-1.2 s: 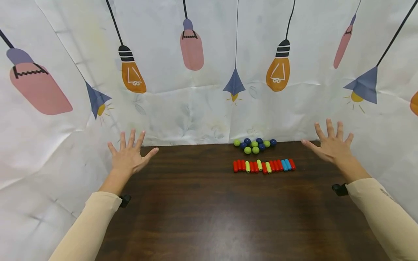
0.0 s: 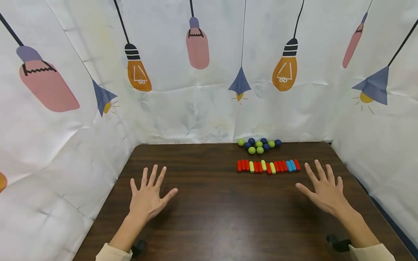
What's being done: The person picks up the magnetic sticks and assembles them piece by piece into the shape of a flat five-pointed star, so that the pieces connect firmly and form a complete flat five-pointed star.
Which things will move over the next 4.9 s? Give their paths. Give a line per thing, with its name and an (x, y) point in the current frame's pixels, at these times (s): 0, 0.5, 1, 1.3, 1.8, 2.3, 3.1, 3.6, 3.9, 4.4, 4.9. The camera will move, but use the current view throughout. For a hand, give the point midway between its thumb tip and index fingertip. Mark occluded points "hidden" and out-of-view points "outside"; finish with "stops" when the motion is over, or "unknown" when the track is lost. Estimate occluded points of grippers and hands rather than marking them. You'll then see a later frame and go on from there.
green magnetic ball: (241, 143) (241, 143) (241, 143) (241, 143) (241, 143) (241, 143) (242, 143) (234, 147) (228, 151) (221, 157) (215, 163)
red magnetic stick: (297, 165) (297, 165) (297, 165) (297, 165) (297, 165) (299, 163) (300, 163) (302, 164) (304, 165) (307, 166) (294, 163)
right hand: (299, 175) (298, 172) (300, 160) (297, 158) (296, 160) (298, 161) (299, 163) (302, 165) (303, 168) (304, 169) (290, 165)

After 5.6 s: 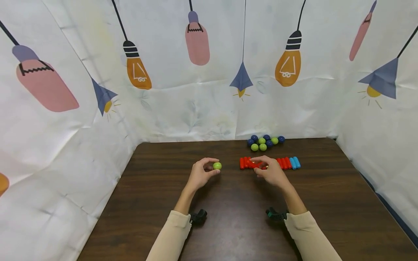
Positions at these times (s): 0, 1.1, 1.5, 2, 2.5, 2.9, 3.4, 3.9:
green magnetic ball: (217, 166) (223, 169) (222, 169) (221, 170) (222, 177) (214, 175) (206, 174) (205, 174)
red magnetic stick: (253, 165) (233, 173) (233, 173) (231, 173) (232, 175) (225, 174) (216, 173) (215, 172)
left hand: (212, 168) (218, 171) (218, 171) (217, 172) (220, 179) (212, 178) (203, 176) (202, 176)
right hand: (247, 167) (228, 175) (227, 176) (227, 176) (228, 174) (235, 170) (247, 163) (259, 158)

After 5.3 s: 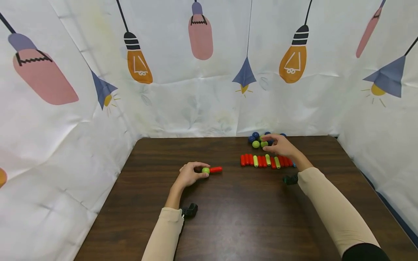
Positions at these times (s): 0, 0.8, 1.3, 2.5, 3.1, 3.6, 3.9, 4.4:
green magnetic ball: (256, 144) (256, 144) (256, 144) (255, 145) (254, 144) (245, 150) (241, 159) (229, 171)
right hand: (257, 144) (250, 144) (250, 144) (249, 146) (248, 145) (240, 150) (235, 160) (223, 173)

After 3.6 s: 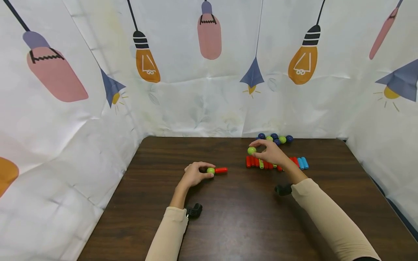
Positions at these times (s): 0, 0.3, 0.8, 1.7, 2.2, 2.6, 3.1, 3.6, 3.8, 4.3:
green magnetic ball: (251, 151) (248, 160) (235, 172) stops
light blue magnetic stick: (305, 162) (305, 162) (305, 162) (305, 162) (305, 162) (305, 162) (305, 162) (305, 162) (307, 163) (317, 167)
right hand: (246, 151) (241, 161) (228, 174) (230, 171) (269, 157) (304, 153) (303, 160) (300, 161) (301, 162) (311, 168)

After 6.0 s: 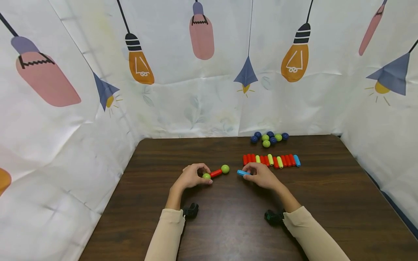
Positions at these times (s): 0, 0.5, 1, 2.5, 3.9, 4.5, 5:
green magnetic ball: (206, 177) (207, 180) (205, 184) (208, 188) stops
red magnetic stick: (216, 173) (217, 175) (215, 178) (213, 180) stops
green magnetic ball: (225, 169) (225, 170) (222, 172) (218, 170) (213, 171) stops
light blue magnetic stick: (244, 173) (235, 174) (232, 174) (228, 171) (223, 171) stops
left hand: (205, 179) (207, 176) (208, 178) (212, 171) (209, 174) stops
right hand: (238, 176) (229, 176) (226, 176) (250, 159) (258, 146) (255, 148) (254, 147)

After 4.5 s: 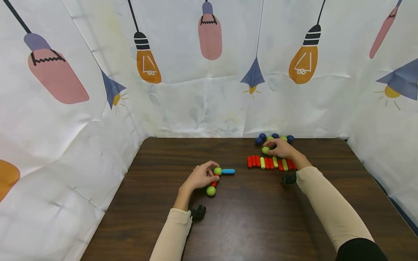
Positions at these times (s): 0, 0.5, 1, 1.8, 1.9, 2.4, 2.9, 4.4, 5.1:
green magnetic ball: (218, 171) (218, 171) (218, 171) (218, 171) (218, 171) (218, 171) (218, 171) (206, 169) (205, 169)
light blue magnetic stick: (229, 171) (229, 171) (228, 171) (228, 171) (228, 171) (229, 171) (228, 173) (216, 167) (215, 167)
green magnetic ball: (266, 150) (264, 148) (255, 156) (241, 168) (240, 170) (239, 171) (239, 174) (226, 165) (225, 165)
left hand: (213, 174) (213, 174) (213, 173) (213, 174) (213, 174) (213, 174) (213, 173) (203, 169) (203, 168)
right hand: (261, 150) (259, 149) (250, 156) (235, 169) (234, 170) (233, 173) (233, 176) (262, 156) (307, 154)

